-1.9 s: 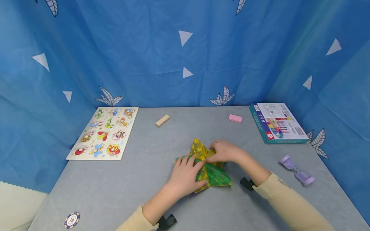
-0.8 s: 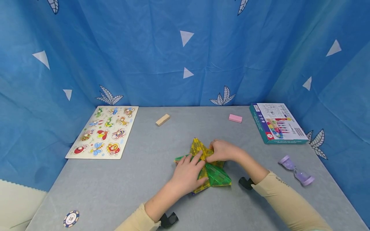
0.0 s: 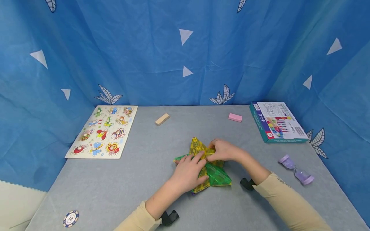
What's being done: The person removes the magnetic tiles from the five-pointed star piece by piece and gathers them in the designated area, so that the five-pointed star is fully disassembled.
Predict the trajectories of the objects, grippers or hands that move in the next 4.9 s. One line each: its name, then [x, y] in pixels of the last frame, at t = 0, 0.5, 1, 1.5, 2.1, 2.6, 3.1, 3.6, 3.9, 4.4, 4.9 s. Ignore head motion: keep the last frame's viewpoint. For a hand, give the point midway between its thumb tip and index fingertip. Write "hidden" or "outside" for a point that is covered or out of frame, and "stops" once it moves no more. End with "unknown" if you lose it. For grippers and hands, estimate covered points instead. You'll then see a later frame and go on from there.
yellow right-triangle magnetic tile: [213, 157] [213, 157] [212, 155] [211, 153] [212, 147] [207, 144] [205, 142] [203, 142] [222, 124] [234, 129] [235, 132]
yellow equilateral magnetic tile: hidden hidden hidden hidden hidden [198, 147] [198, 148] [196, 147] [190, 141] [191, 142] [193, 143]
left hand: [208, 172] [208, 171] [207, 173] [207, 172] [206, 171] [205, 153] [197, 149] [194, 148] stops
right hand: [208, 155] [209, 154] [208, 151] [204, 146] [208, 141] [204, 137] [206, 139] [205, 139] [224, 123] [236, 128] [239, 123]

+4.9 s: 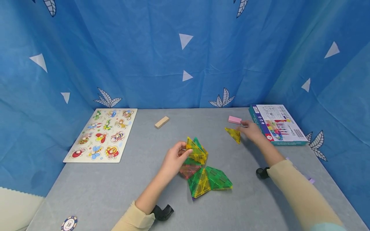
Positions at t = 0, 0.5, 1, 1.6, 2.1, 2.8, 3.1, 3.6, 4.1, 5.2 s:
yellow equilateral magnetic tile: [194, 146] [200, 152] [197, 149] [155, 148] [153, 152] stops
green equilateral magnetic tile: [197, 142] [204, 147] [210, 141] [214, 132] stops
green right-triangle magnetic tile: [220, 175] [220, 175] [220, 175] [220, 175] [220, 175] [220, 175] [221, 177] [221, 176] [220, 176] [249, 152]
left hand: [191, 150] [197, 155] [193, 148] [152, 144] [149, 147] [187, 158] [204, 173] [207, 173] [207, 174] [207, 177]
right hand: [239, 126] [208, 149] [213, 141] [218, 132] [221, 133] [217, 156] [214, 171] [213, 176] [212, 175] [243, 152]

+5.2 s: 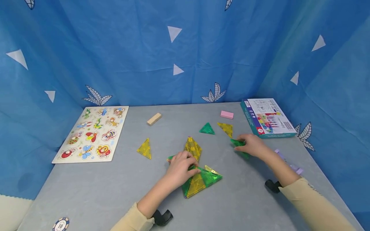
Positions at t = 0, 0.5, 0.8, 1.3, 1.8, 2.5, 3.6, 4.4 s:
yellow equilateral magnetic tile: [210, 169] [210, 169] [210, 169] [210, 169] [209, 168] [216, 168] [189, 125] [189, 126]
right hand: [235, 146] [239, 146] [239, 147] [214, 158] [205, 170] [213, 162] [192, 120] [202, 142]

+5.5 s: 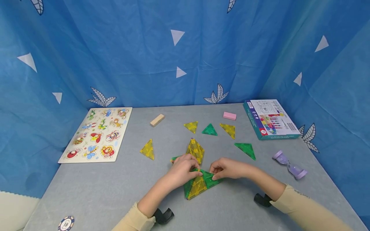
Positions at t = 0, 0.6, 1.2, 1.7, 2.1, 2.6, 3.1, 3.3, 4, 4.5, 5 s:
green right-triangle magnetic tile: [210, 179] [213, 176] [219, 147] stops
yellow right-triangle magnetic tile: [197, 186] [197, 186] [197, 186] [197, 186] [197, 187] [197, 187] [201, 186] [204, 184] [217, 168] [246, 173] [243, 172]
green right-triangle magnetic tile: [188, 188] [188, 188] [188, 188] [188, 188] [188, 188] [188, 188] [191, 187] [194, 186] [198, 187] stops
right hand: [212, 181] [216, 176] [222, 147] [221, 148] [202, 180] [200, 184] [202, 182] [205, 179] [221, 164] [244, 167] [234, 161]

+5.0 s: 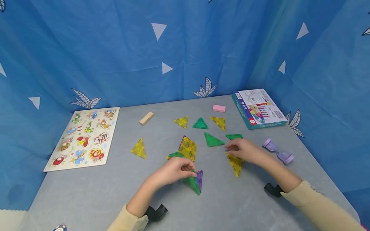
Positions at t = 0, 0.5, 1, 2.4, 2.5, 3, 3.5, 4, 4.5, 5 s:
green right-triangle magnetic tile: [193, 183] [200, 184] [194, 164] [160, 132] [164, 131] [161, 139] stops
purple triangular magnetic tile: [199, 179] [204, 180] [197, 174] [190, 120] [189, 121] [195, 110] [195, 112] stops
green right-triangle magnetic tile: [176, 155] [176, 155] [176, 155] [176, 155] [176, 155] [176, 155] [176, 155] [176, 155] [176, 155] [164, 156]
left hand: [196, 177] [200, 182] [190, 158] [155, 138] [158, 136] [157, 138] [177, 158] [177, 159] stops
right hand: [226, 153] [198, 174] [200, 169] [190, 118] [191, 118] [197, 107] [197, 109] [199, 111] [187, 125] [172, 160]

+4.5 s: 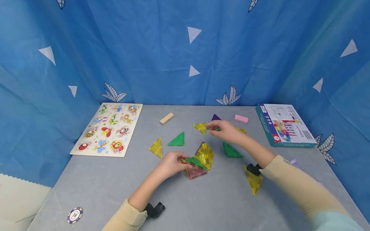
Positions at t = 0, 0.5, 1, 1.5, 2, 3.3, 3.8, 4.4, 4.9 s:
green right-triangle magnetic tile: [195, 162] [194, 161] [194, 162] [195, 163] [201, 154] [196, 154] [188, 122] [180, 117] [186, 120]
yellow, orange and pink magnetic tile cluster: [195, 171] [194, 171] [194, 172] [193, 172] [193, 172] [191, 174] [184, 180] [186, 183] [190, 183]
left hand: [191, 164] [190, 165] [189, 166] [189, 168] [190, 169] [189, 170] [182, 175] [185, 177] [189, 178]
right hand: [207, 131] [188, 164] [190, 167] [191, 166] [197, 151] [194, 148] [184, 118] [180, 119] [189, 116]

